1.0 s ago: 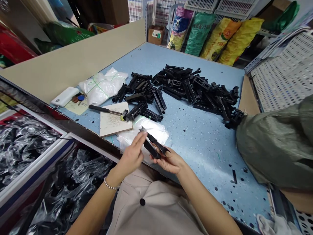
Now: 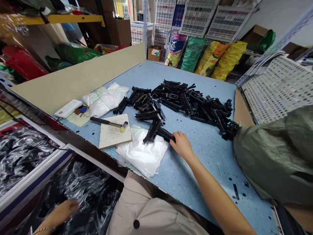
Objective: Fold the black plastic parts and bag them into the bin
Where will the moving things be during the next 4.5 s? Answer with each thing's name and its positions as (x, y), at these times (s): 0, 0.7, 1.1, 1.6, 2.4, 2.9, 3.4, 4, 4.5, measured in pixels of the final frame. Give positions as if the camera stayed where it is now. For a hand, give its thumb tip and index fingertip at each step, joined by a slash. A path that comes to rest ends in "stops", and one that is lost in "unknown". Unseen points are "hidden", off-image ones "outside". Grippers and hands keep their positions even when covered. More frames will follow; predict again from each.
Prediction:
black plastic folding part: (164, 134) (197, 147) (195, 160) (188, 160) (238, 195) stops
black plastic folding part: hidden (187, 123) (187, 123) (187, 123) (179, 147) (181, 152) (185, 172) (232, 192) (232, 192)
black plastic folding part: hidden (200, 122) (200, 122) (200, 122) (200, 122) (200, 122) (195, 121) (199, 148) (188, 151)
right hand: (171, 140)/(170, 138) (196, 157)/(195, 156) (196, 158)/(190, 156) (175, 178)/(173, 179) (184, 159)/(181, 151) (179, 168)/(179, 169) (195, 126)/(197, 118) (192, 153)/(191, 152) (177, 168)/(179, 173)

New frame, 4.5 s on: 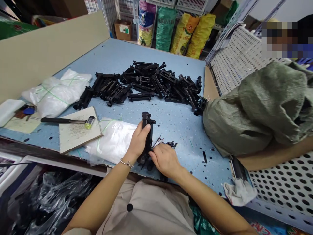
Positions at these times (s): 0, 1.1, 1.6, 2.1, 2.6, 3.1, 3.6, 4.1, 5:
black plastic folding part: (147, 136) (167, 151) stops
black plastic folding part: hidden hidden (148, 138) (153, 150) (162, 161) stops
black plastic folding part: hidden (175, 103) (175, 103) (173, 102) (153, 127) (154, 141) (143, 162) (151, 140) (148, 142)
right hand: (150, 153)/(154, 156) (171, 138)/(166, 132) (158, 143)/(157, 148) (178, 110)/(178, 105) (165, 142)/(164, 138) (162, 132)/(159, 131) (162, 155)/(165, 155) (160, 128)/(157, 140) (157, 129)/(154, 139)

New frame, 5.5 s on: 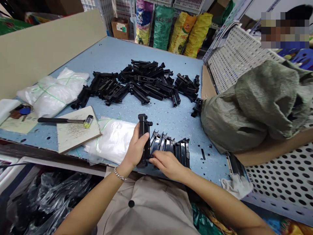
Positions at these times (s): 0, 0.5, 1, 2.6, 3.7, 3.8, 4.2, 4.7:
black plastic folding part: (157, 144) (157, 144) (157, 144) (157, 144) (157, 144) (157, 144) (151, 140) (124, 135)
black plastic folding part: (144, 139) (150, 141) (143, 141) (120, 134) hidden hidden hidden hidden
left hand: (148, 133)/(144, 121) (151, 135)/(150, 129) (136, 147)/(131, 146) (104, 149)/(113, 140) (30, 231)/outside unknown
right hand: (151, 162)/(153, 166) (181, 148)/(183, 139) (149, 151)/(148, 152) (135, 143)/(133, 142) (159, 143)/(161, 139) (164, 144)/(166, 139) (159, 145)/(159, 141) (134, 143)/(133, 143)

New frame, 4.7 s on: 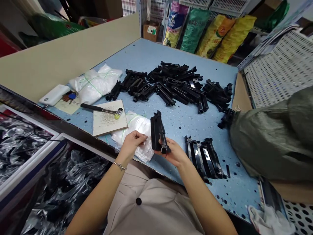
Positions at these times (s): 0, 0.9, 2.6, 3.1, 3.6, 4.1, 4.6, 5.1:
black plastic folding part: (196, 160) (196, 160) (191, 156) (184, 154) (168, 135) (156, 131) (151, 129) (152, 131)
left hand: (148, 137)/(142, 139) (136, 140)/(140, 139) (100, 174)/(99, 177) (149, 136)/(144, 139) (143, 133)/(139, 135) (137, 131)/(133, 130) (136, 132)/(133, 132) (127, 136)/(137, 132)
right hand: (161, 142)/(159, 141) (157, 140)/(159, 141) (195, 164)/(195, 157) (187, 162)/(185, 155) (169, 143)/(167, 144) (156, 135)/(155, 136) (150, 135)/(150, 136) (153, 138)/(152, 140)

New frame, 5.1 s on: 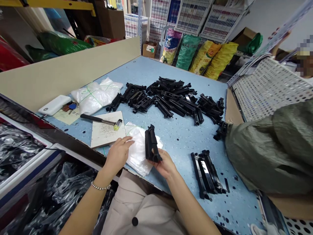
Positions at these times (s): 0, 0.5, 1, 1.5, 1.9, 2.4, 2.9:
black plastic folding part: (204, 174) (204, 174) (204, 174) (200, 173) (193, 177) (167, 155) (159, 150)
black plastic folding part: (152, 144) (149, 157) (113, 177) hidden hidden hidden hidden
clear plastic bag: (138, 148) (140, 151) (111, 169) hidden hidden hidden hidden
left hand: (125, 148)/(135, 143) (135, 155)/(144, 139) (116, 199)/(124, 188) unknown
right hand: (151, 150)/(150, 152) (154, 161)/(150, 156) (147, 177)/(144, 169) (207, 180)/(206, 174) (197, 179)/(194, 173) (163, 161)/(160, 159) (158, 156)/(158, 151)

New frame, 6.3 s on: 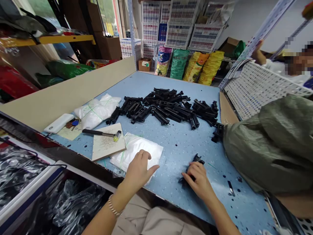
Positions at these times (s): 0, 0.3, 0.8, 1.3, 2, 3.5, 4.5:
black plastic folding part: (192, 170) (200, 175) (185, 165) (168, 155) (155, 151) (152, 155) hidden
clear plastic bag: (139, 153) (139, 153) (139, 153) (142, 158) (140, 158) (158, 152) hidden
right hand: (184, 175)/(188, 179) (199, 182)/(206, 182) (187, 172)/(184, 173) (168, 161)/(162, 161) (157, 157)/(155, 159) (155, 164)/(155, 155) (141, 153)/(140, 155)

